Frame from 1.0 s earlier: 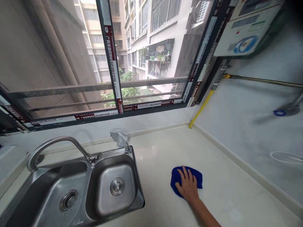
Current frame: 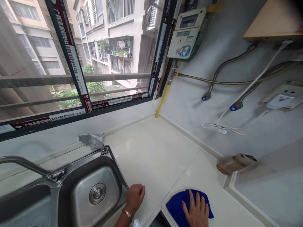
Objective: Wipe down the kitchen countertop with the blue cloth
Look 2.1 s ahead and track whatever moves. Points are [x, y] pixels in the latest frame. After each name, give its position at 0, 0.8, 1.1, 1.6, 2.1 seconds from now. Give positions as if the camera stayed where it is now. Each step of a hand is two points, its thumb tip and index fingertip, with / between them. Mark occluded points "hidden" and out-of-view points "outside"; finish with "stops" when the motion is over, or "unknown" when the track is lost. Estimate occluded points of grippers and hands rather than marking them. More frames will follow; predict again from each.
blue cloth: [188, 207] [152, 170] [138, 161] [143, 149] [167, 160]
right hand: [184, 204]/[190, 192] [150, 168]/[151, 157] [134, 161]/[135, 151] [141, 146]/[142, 140] [164, 157]/[167, 150]

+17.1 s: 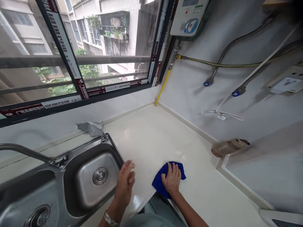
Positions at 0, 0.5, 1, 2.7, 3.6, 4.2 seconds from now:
blue cloth: [169, 178] [145, 177] [136, 169] [114, 135] [115, 139] [122, 154]
right hand: [165, 174]/[169, 164] [142, 176]/[141, 163] [133, 168]/[131, 157] [110, 135]/[106, 130] [111, 142]/[108, 139] [119, 155]/[115, 153]

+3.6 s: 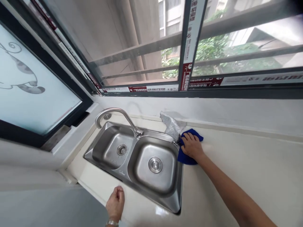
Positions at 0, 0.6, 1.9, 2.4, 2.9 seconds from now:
blue cloth: [189, 146] [187, 170] [163, 226] [135, 210] [115, 193]
left hand: [119, 192]/[121, 192] [119, 193]/[123, 193] [97, 216]/[102, 215] unknown
right hand: [183, 145]/[181, 139] [182, 167]/[179, 160] [162, 220]/[163, 205] [135, 204]/[134, 190] [113, 192]/[113, 177]

